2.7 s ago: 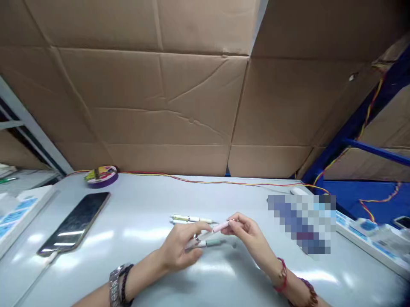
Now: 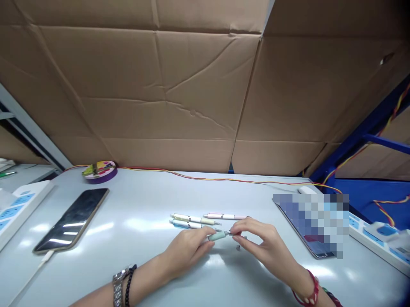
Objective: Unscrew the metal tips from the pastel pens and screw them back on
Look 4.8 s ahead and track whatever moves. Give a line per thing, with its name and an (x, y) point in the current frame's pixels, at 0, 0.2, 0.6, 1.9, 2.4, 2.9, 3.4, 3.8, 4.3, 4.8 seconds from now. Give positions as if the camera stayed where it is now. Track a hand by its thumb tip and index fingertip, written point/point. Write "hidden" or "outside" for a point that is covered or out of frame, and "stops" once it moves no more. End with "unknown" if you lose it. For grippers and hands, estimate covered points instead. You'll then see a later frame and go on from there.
green pen: (206, 239) (206, 240) (207, 241) (209, 243) (209, 244) (209, 246) (216, 242) (214, 245) (214, 248) (221, 248)
metal pen tip: (231, 233) (230, 234) (228, 234) (231, 237) (230, 239) (231, 242) (239, 222) (237, 230) (237, 234) (243, 230)
left hand: (212, 241)/(216, 239) (212, 241)/(217, 240) (211, 242)/(217, 240) (214, 244)/(217, 243) (214, 246)/(218, 243) (214, 247)/(219, 243) (218, 285)/(226, 263) (204, 268)/(215, 261) (205, 267)/(214, 265) (213, 269)/(220, 264)
right hand: (236, 236)/(230, 237) (233, 237)/(227, 235) (235, 236)/(226, 236) (228, 243)/(224, 235) (232, 239)/(231, 244) (227, 241)/(226, 245) (234, 219)/(229, 227) (227, 227)/(225, 236) (225, 233)/(224, 243) (246, 214)/(241, 234)

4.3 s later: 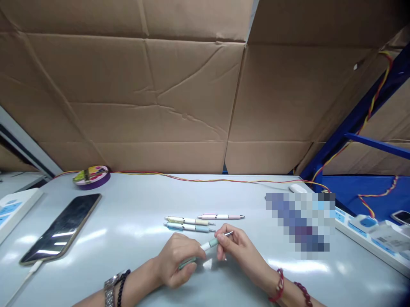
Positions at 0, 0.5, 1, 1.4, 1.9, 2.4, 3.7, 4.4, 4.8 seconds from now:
green pen: (206, 247) (213, 245) (211, 244) (211, 246) (210, 245) (208, 244) (209, 255) (209, 248) (210, 219)
metal pen tip: (229, 233) (235, 228) (233, 229) (233, 233) (233, 231) (232, 233) (234, 241) (231, 229) (232, 206)
left hand: (197, 266)/(207, 265) (205, 268)/(213, 263) (201, 256)/(208, 265) (197, 249)/(208, 269) (198, 243)/(209, 268) (194, 231)/(201, 265) (208, 285)/(202, 277) (195, 278)/(207, 278) (197, 234)/(209, 233)
right hand: (218, 232)/(217, 243) (237, 213)/(233, 233) (228, 223)/(238, 244) (231, 236)/(230, 236) (229, 222)/(245, 246) (229, 235)/(229, 239) (226, 225)/(243, 246) (215, 240)/(207, 245) (240, 208)/(240, 212)

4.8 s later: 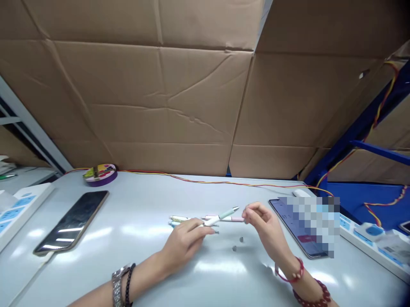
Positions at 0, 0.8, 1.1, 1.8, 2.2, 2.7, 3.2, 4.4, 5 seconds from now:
green pen: (213, 220) (202, 203) stops
blue pen: (193, 228) (193, 228) (193, 228) (204, 235) (204, 235) (203, 239) (204, 248) (210, 265) outside
metal pen tip: (236, 208) (220, 203) stops
metal pen tip: (242, 240) (242, 240) (238, 238) (230, 233) (231, 229) (226, 234) (227, 239) (230, 240) (227, 235)
left hand: (201, 234)/(213, 233) (197, 232)/(205, 227) (198, 228)/(198, 228) (206, 236)/(208, 237) (205, 233)/(208, 236) (206, 236)/(208, 238) (208, 239)/(210, 244) (215, 244)/(210, 245) outside/(229, 298)
right hand: (244, 210)/(244, 214) (241, 231)/(243, 237) (247, 237)/(244, 243) (235, 235)/(230, 235) (236, 232)/(230, 232) (232, 236)/(225, 234) (226, 232)/(231, 250) (226, 232)/(233, 250) (223, 246)/(221, 254)

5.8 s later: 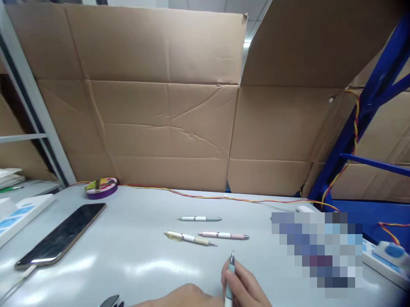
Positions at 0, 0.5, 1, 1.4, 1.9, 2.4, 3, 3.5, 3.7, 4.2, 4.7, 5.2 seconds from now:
blue pen: outside outside outside (221, 249) (220, 257) (214, 257) (210, 259) stops
yellow pen: (190, 238) (190, 238) (190, 238) (190, 238) (190, 238) (190, 238) (192, 247) (191, 249) (191, 251) (196, 247) (201, 262) (201, 261)
metal pen tip: (237, 260) (246, 260) (254, 259) (240, 248) (239, 257) (234, 254) (229, 247) stops
metal pen tip: (235, 271) (235, 271) (235, 271) (235, 271) hidden hidden hidden hidden hidden (235, 247) (231, 258) (232, 257)

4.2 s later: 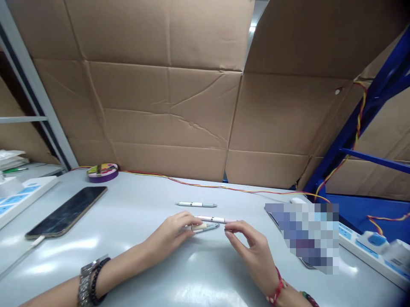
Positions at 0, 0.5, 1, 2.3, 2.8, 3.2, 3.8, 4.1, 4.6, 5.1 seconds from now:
yellow pen: (190, 228) (194, 240) (194, 239) (193, 253) (192, 255) (191, 258) (192, 261) stops
metal pen tip: (225, 228) (221, 237) (222, 236) (217, 250) (215, 251) (214, 252) (216, 256) (215, 257) (216, 258) (215, 261)
left hand: (193, 231)/(203, 227) (200, 244)/(210, 240) (200, 242)/(209, 238) (203, 256)/(212, 255) (202, 257)/(209, 257) (202, 260)/(209, 259) (204, 264)/(208, 249) (206, 259)/(206, 252) (206, 273)/(208, 257) (204, 262)/(209, 261)
right hand: (228, 232)/(225, 231) (224, 241)/(220, 241) (225, 238)/(221, 238) (217, 251)/(215, 252) (218, 254)/(215, 254) (218, 254)/(213, 254) (217, 259)/(211, 256) (218, 260)/(211, 260) (215, 262)/(211, 261) (214, 266)/(211, 263)

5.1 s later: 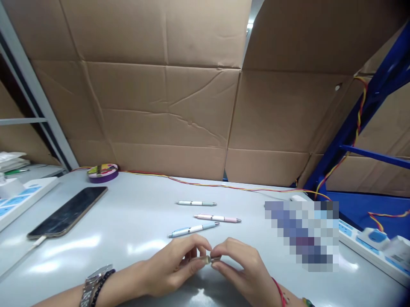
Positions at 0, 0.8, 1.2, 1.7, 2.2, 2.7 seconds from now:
yellow pen: (191, 262) (190, 256) (191, 260) (190, 261) (192, 263) (210, 260)
metal pen tip: (214, 259) (212, 253) (214, 258) (214, 257) (215, 257) (228, 225)
left hand: (203, 260)/(208, 259) (204, 257)/(208, 249) (206, 259)/(210, 255) (206, 262)/(210, 252) (203, 265)/(211, 254) outside/(213, 297)
right hand: (213, 264)/(210, 262) (214, 262)/(208, 253) (211, 266)/(206, 255) (212, 263)/(210, 259) (212, 260)/(211, 263) (227, 221)/(227, 233)

